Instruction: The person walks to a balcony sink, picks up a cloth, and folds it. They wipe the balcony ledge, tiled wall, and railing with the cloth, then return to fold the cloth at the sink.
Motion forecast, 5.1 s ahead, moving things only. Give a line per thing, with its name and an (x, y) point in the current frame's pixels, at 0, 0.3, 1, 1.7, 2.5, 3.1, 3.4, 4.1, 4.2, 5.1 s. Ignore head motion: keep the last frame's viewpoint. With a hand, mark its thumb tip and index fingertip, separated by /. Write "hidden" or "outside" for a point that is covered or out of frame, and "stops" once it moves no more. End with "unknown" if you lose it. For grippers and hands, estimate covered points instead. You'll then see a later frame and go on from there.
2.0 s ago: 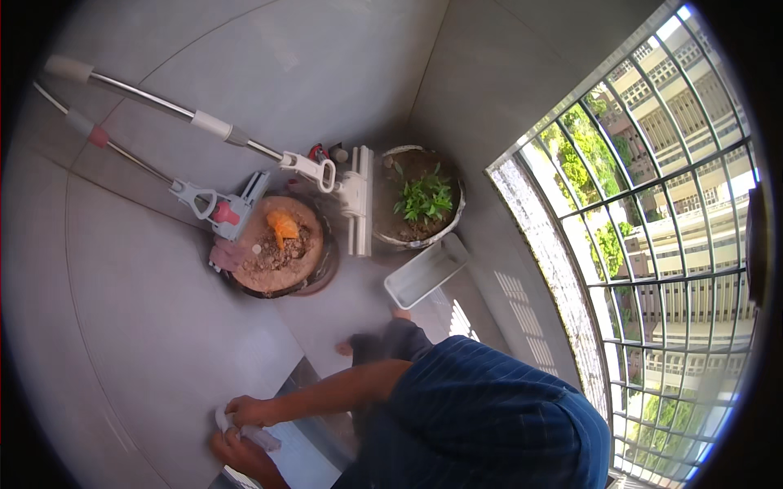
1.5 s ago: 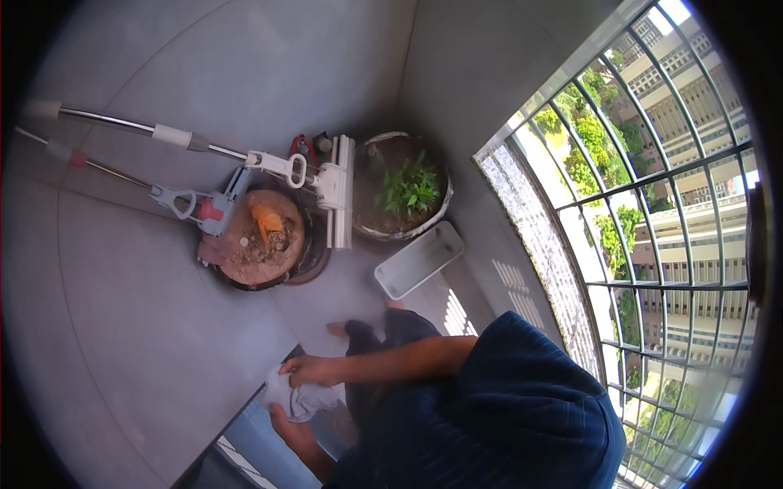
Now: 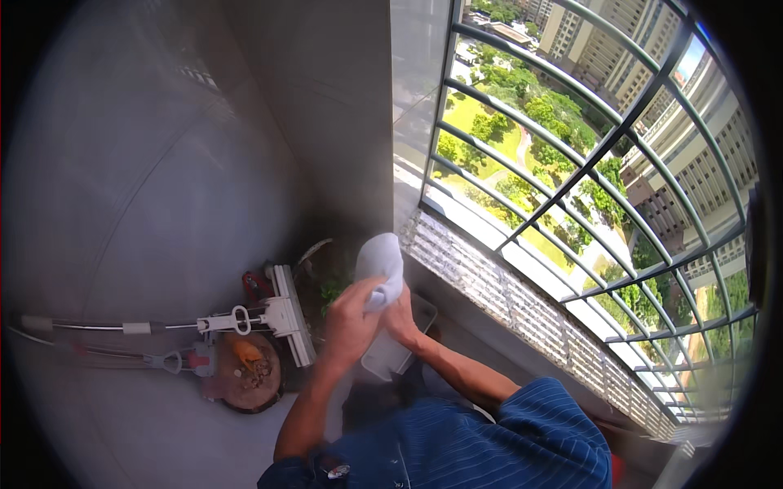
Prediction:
white cleaning cloth: (380, 267) (447, 157) (389, 44) (363, 103) (357, 76) (333, 121) (405, 180) (413, 373) (417, 371) (415, 436)
left hand: (377, 300)/(380, 279) (427, 190)/(431, 170) (370, 58)/(361, 53) (340, 113)/(340, 111) (325, 102)/(328, 98) (327, 145)/(331, 138) (386, 207)/(392, 197) (396, 378)/(393, 360) (394, 381)/(398, 366) (422, 462)/(417, 459)
right hand: (379, 281)/(376, 267) (421, 176)/(429, 161) (406, 55)/(433, 29) (360, 110)/(398, 76) (318, 95)/(318, 69) (315, 131)/(305, 112) (397, 204)/(384, 184) (398, 340)/(387, 336) (401, 343)/(388, 340) (397, 437)/(390, 438)

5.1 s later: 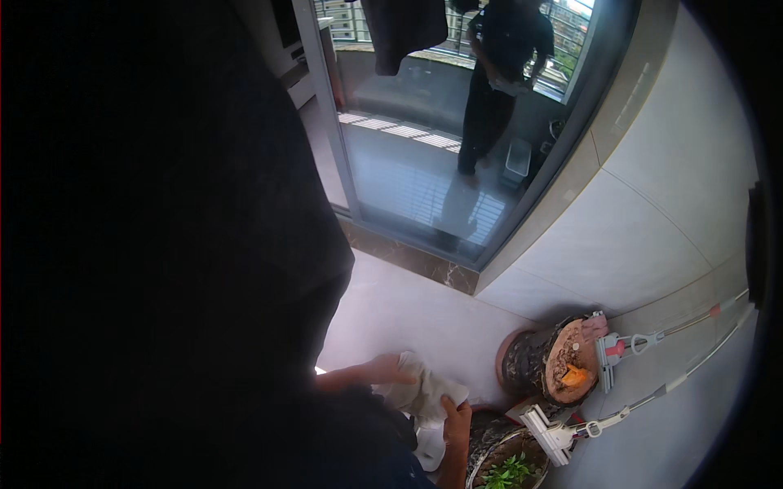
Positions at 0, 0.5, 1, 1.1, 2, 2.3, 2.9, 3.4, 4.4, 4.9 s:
white cleaning cloth: (423, 399) (383, 391) (327, 364) (307, 354) (244, 288) (230, 262) (185, 218) (162, 225) (146, 177) (150, 173)
left hand: (406, 366)/(409, 363) (372, 384)/(366, 377) (312, 355)/(314, 358) (290, 346)/(297, 350) (228, 285)/(231, 284) (214, 264)/(218, 264) (174, 229)/(178, 228) (152, 233)/(154, 234) (137, 189)/(134, 187) (141, 182)/(139, 183)
right hand: (443, 398)/(446, 388) (406, 378)/(410, 374) (337, 350)/(342, 346) (314, 338)/(320, 334) (261, 271)/(266, 269) (243, 245)/(249, 244) (191, 200)/(196, 199) (167, 206)/(171, 202) (146, 168)/(142, 163) (150, 160)/(148, 154)

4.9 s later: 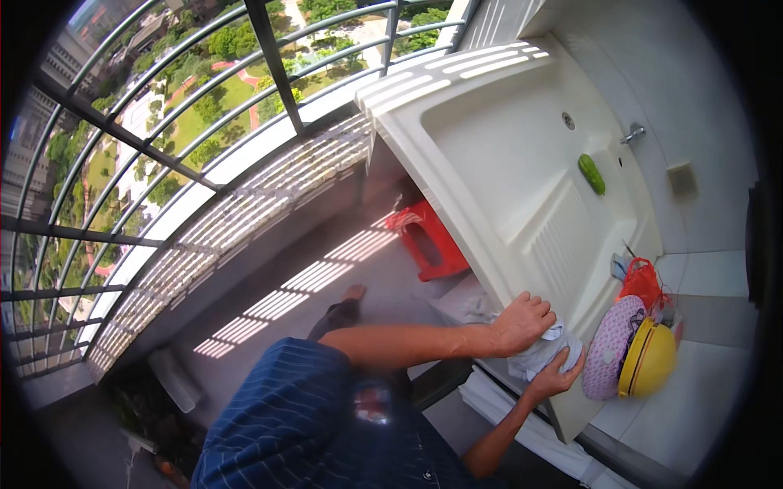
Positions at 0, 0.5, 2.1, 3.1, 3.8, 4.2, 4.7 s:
white cleaning cloth: (542, 351) (536, 338) (615, 455) (599, 440) (665, 455) (653, 420) (629, 409)
left hand: (541, 327)/(544, 320) (533, 317)/(532, 306) (613, 441)/(628, 445) (599, 431)/(599, 433) (671, 441)/(677, 447) (651, 408)/(660, 387) (637, 394)/(640, 373)
right hand: (570, 349)/(585, 346) (552, 345)/(566, 350) (608, 465)/(615, 466) (597, 442)/(606, 446) (660, 463)/(670, 467) (650, 436)/(660, 443) (621, 425)/(634, 432)

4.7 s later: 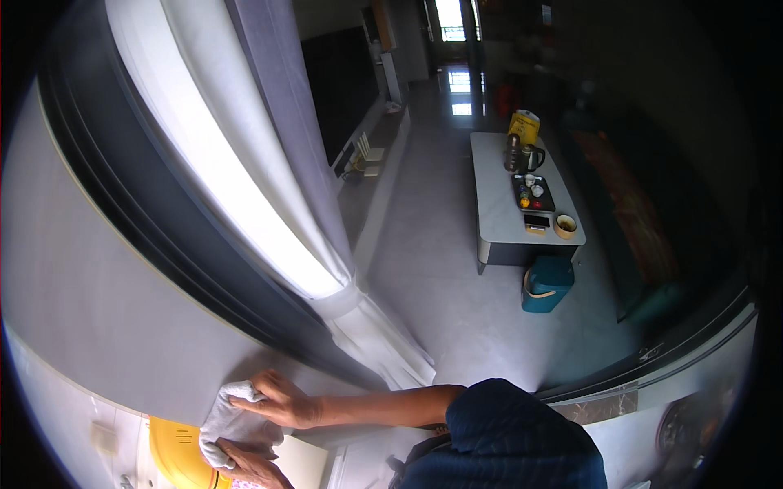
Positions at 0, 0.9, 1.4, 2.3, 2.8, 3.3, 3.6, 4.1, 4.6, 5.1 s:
white cleaning cloth: (232, 424) (206, 384) (179, 364) (313, 439) outside outside outside outside outside hidden
left hand: (216, 437)/(208, 435) (179, 372)/(166, 369) (173, 348)/(166, 345) (303, 438)/(295, 429) outside outside unknown
right hand: (251, 405)/(231, 397) (223, 381)/(199, 384) (172, 373)/(163, 369) (315, 431)/(301, 436) outside outside outside outside outside unknown

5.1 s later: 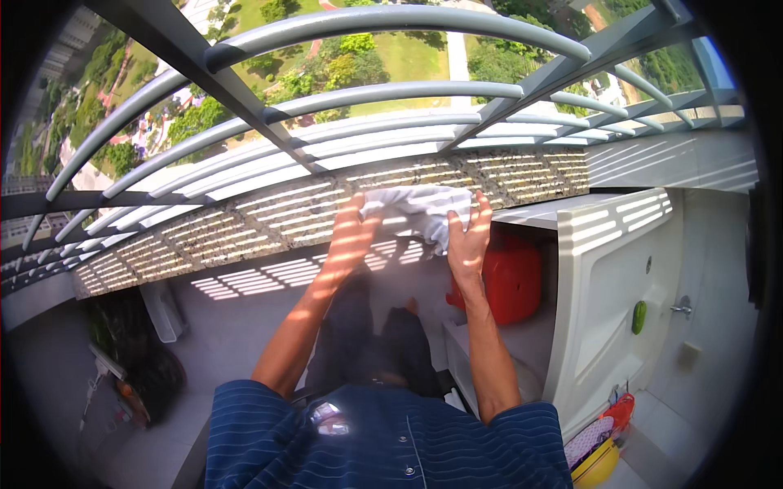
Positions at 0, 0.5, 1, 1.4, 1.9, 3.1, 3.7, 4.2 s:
white cleaning cloth: (417, 209) (319, 210) (391, 140) (389, 147) (331, 238) (396, 191) (288, 215) (378, 194)
left hand: (382, 212)/(377, 196) (285, 215)/(285, 204) (353, 146)/(349, 128) (351, 152)/(346, 137) (301, 250)/(298, 237) (396, 229)/(400, 194) (306, 253)/(290, 221) (385, 228)/(381, 191)
right hand: (452, 210)/(477, 191) (365, 192)/(377, 167) (435, 114)/(433, 103) (424, 134)/(422, 122) (363, 230)/(355, 213) (403, 207)/(407, 189) (301, 221)/(296, 203) (401, 198)/(397, 186)

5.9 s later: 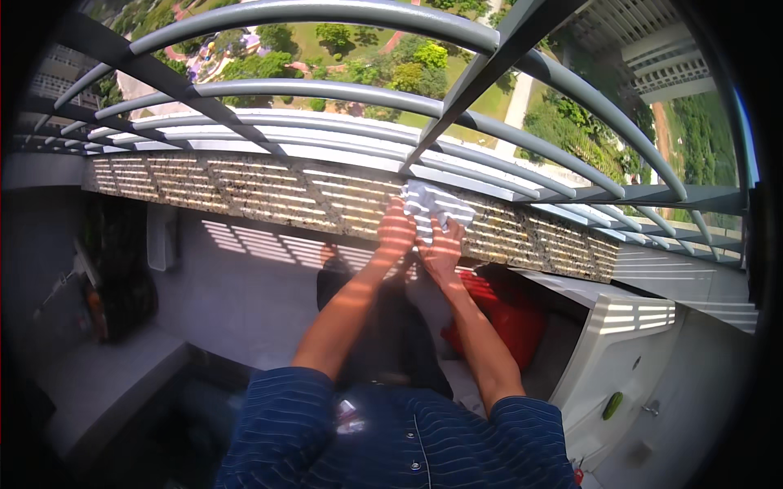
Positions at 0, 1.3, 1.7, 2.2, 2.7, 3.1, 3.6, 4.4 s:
white cleaning cloth: (434, 209) (432, 227) (385, 208) (278, 195) (280, 190) (282, 190) (278, 187) (387, 204)
left hand: (409, 207)/(404, 203) (413, 238)/(405, 229) (357, 205)/(355, 198) (261, 202)/(253, 180) (276, 222)/(281, 196) (276, 220)/(277, 190) (270, 217)/(280, 190) (368, 216)/(379, 197)
right hand: (418, 236)/(433, 213) (443, 253)/(443, 233) (371, 240)/(390, 204) (282, 214)/(281, 187) (289, 211)/(290, 186) (288, 208)/(287, 184) unknown

